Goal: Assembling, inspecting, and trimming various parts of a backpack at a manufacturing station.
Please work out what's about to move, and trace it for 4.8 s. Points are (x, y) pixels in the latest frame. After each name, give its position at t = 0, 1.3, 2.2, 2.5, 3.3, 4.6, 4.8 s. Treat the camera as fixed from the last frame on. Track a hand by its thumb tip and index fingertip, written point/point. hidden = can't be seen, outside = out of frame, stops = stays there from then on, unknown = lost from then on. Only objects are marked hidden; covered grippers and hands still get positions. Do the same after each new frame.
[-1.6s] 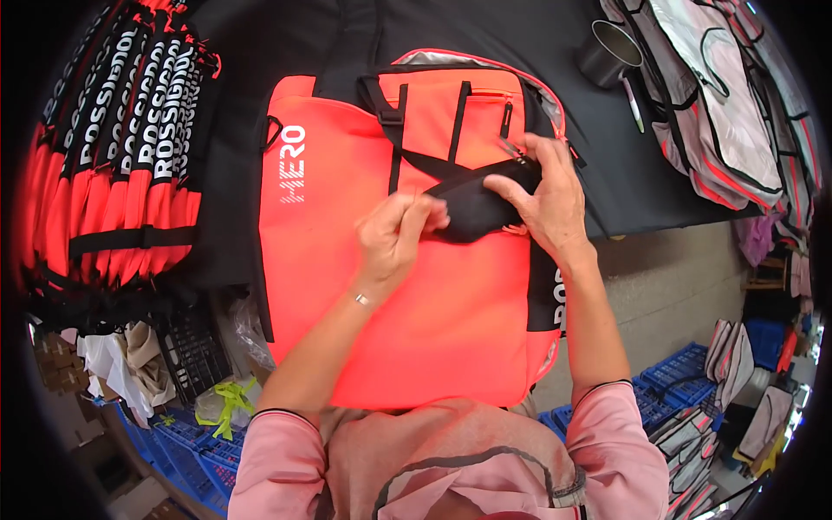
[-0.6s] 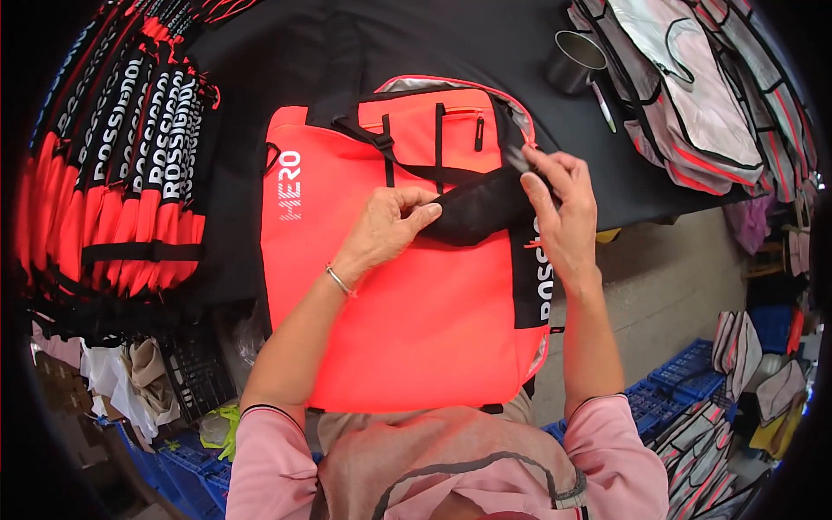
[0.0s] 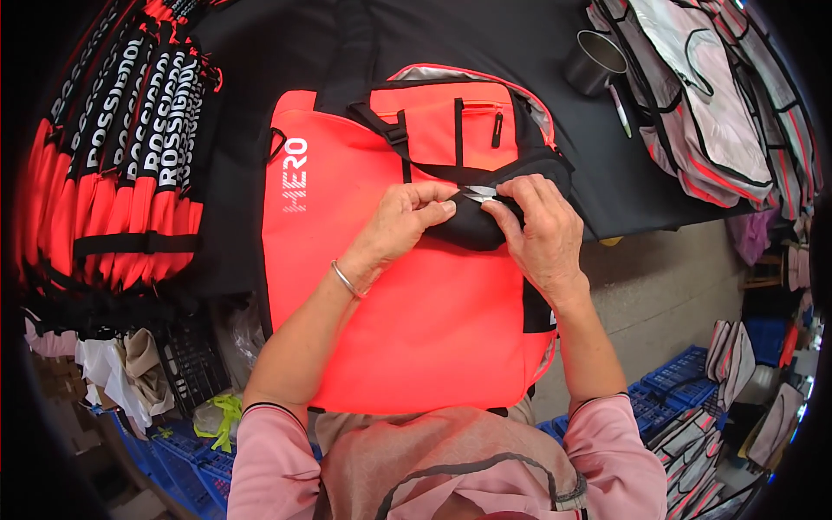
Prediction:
neon red and black backpack: (410, 240) (421, 234) (417, 225) (415, 233) stops
black thread snips with orange cord: (491, 194) (586, 159) (603, 170) stops
green and white toothbrush: (620, 110) (620, 110) (618, 113) (600, 192) (538, 199) (507, 248) (510, 250)
left hand: (453, 206)/(463, 200) (458, 193)/(451, 194) (457, 180)/(448, 192) (465, 190)/(451, 198) (470, 186)/(456, 199) stops
right hand: (492, 204)/(509, 195) (578, 146)/(584, 148) (624, 139)/(629, 126) (607, 226)/(611, 201) (557, 247)/(553, 216) (551, 280)/(544, 251) (550, 286)/(542, 257)

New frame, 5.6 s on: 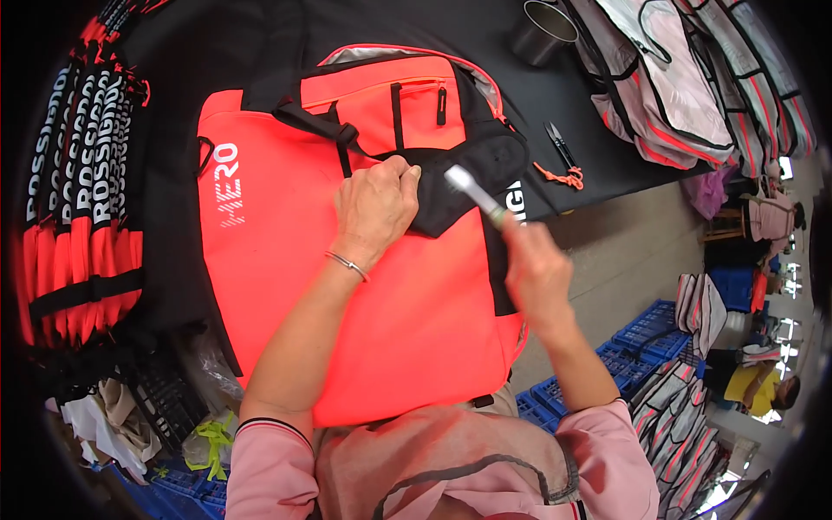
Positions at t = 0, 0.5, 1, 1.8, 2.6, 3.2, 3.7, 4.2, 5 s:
neon red and black backpack: (361, 234) (362, 232) (360, 234) (366, 234) (370, 228) (365, 248) (373, 254) (375, 261) (365, 263)
black thread snips with orange cord: (559, 146) (559, 146) (559, 146) (559, 146) (555, 138) (576, 172) (539, 264) (606, 330) (465, 342)
green and white toothbrush: (484, 200) (466, 197) (490, 170) (512, 191) (583, 116) stops
left hand: (414, 169)/(401, 182) (415, 168)/(397, 188) (397, 151)/(407, 167) (408, 211)/(419, 170) (405, 217)/(412, 189) (373, 306)/(421, 272) (375, 297)/(413, 275) (385, 303)/(411, 280) (429, 373)/(423, 359)
right hand: (518, 238)/(514, 209) (511, 228)/(503, 198) (515, 203)/(513, 183) (534, 241)/(530, 211) (565, 132)/(571, 124) (576, 182)/(574, 170) (523, 264)/(530, 248) (592, 342)/(588, 333) (440, 345)/(446, 339)

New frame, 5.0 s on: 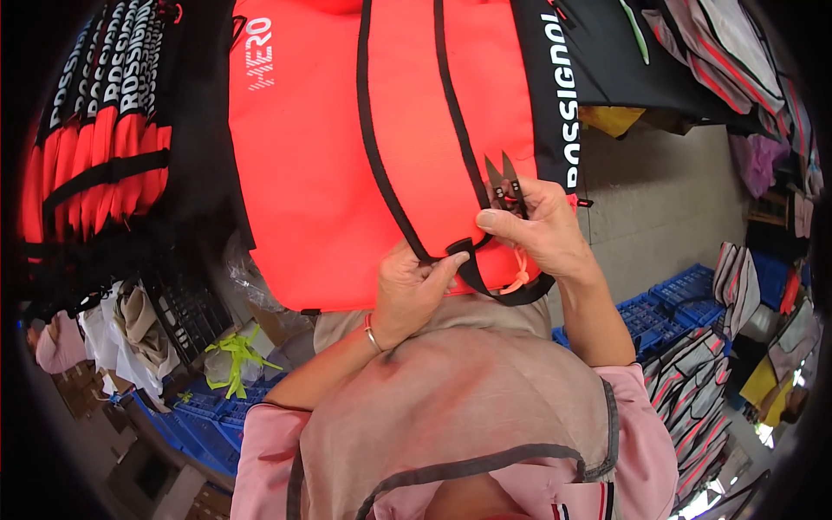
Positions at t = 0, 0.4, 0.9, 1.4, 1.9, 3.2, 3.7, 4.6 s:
black thread snips with orange cord: (507, 188) (512, 192) (513, 262) (486, 165) (519, 252) (491, 222) stops
left hand: (463, 258)/(458, 242) (460, 257)/(460, 240) (437, 228)/(453, 240) (440, 222)/(452, 246) (453, 233)/(457, 239) (465, 251)/(462, 239) (470, 249)/(467, 243) (469, 245)/(467, 242)
right hand: (478, 216)/(486, 212) (483, 220)/(485, 214) (487, 276)/(493, 233) (475, 193)/(475, 149) (505, 263)/(506, 244) (495, 238)/(501, 208) (489, 235)/(493, 209) (488, 233)/(505, 219)

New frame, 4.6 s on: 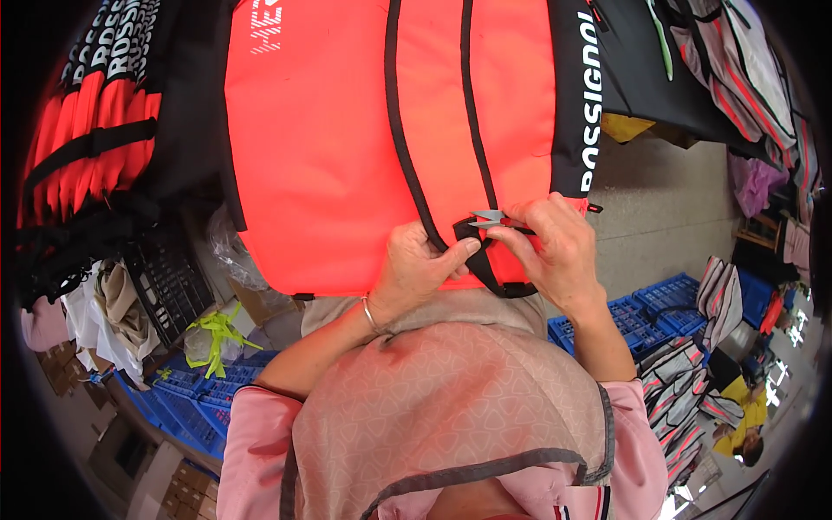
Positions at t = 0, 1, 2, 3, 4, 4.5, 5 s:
black thread snips with orange cord: (502, 220) (494, 216) (527, 170) (519, 222) (517, 214) (514, 216) (597, 179)
left hand: (474, 242)/(471, 238) (475, 245)/(472, 243) (451, 231)/(443, 216) (437, 216)/(432, 228) (461, 217)/(451, 216) (461, 215)/(462, 208) (458, 214)/(460, 209)
right hand: (496, 232)/(515, 220) (494, 229)/(508, 211) (489, 179)/(496, 192) (515, 234)/(528, 217) (510, 220)/(520, 209) (506, 219)/(509, 195) (571, 178)/(565, 181)

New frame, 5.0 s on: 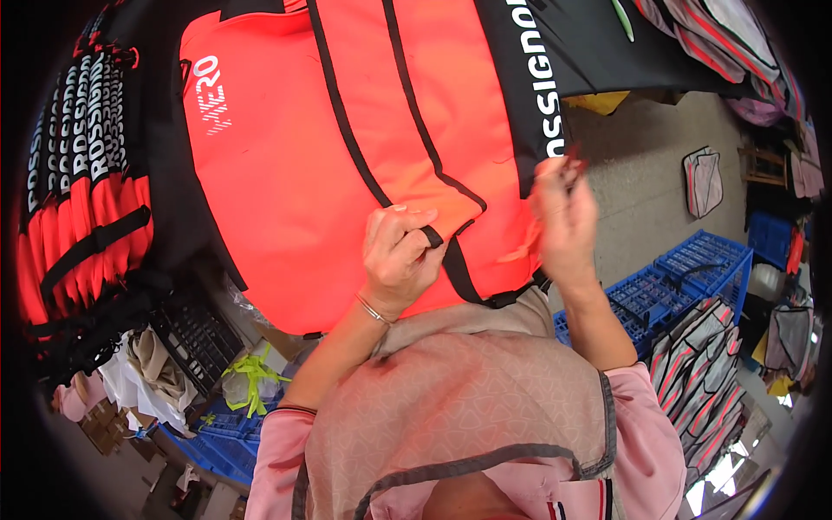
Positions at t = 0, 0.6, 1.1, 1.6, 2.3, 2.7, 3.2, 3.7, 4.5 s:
black thread snips with orange cord: (569, 172) (487, 237) (560, 173) (493, 228) (563, 196) (496, 223) (473, 212) (529, 215) (505, 215)
left hand: (440, 235)/(437, 233) (440, 235)/(437, 232) (440, 231)/(436, 228) (443, 232)/(442, 228) (447, 226)/(441, 229) (447, 228)/(443, 230) (446, 229)/(438, 234) (450, 223)/(442, 215) (446, 229)/(437, 228)
right hand: (540, 178)/(537, 182) (485, 230)/(481, 213) (524, 183)/(522, 187) (479, 225)/(477, 207) (523, 193)/(526, 201) (495, 226)/(491, 203) (485, 213)/(494, 193) (515, 221)/(524, 208) (500, 225)/(517, 215)

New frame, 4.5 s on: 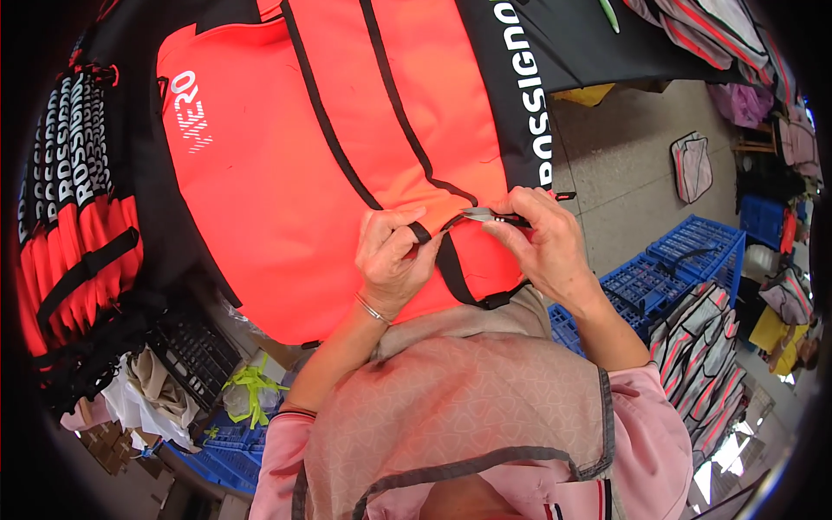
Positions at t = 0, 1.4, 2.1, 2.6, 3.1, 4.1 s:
neon red and black backpack: (354, 156) (354, 139) (354, 153) (367, 129) (380, 122) (335, 132)
black thread snips with orange cord: (494, 216) (509, 175) (510, 228) (496, 220) (553, 158) (288, 8)
left hand: (435, 232)/(426, 232) (432, 215)/(423, 213) (440, 244)/(438, 245) (424, 239)/(413, 236) (362, 210)/(351, 208) (209, 118)/(163, 111)
right hand: (489, 226)/(506, 214) (498, 187)/(505, 182) (504, 233)/(525, 230) (487, 215)/(507, 206) (532, 158)/(551, 144) (290, 6)/outside

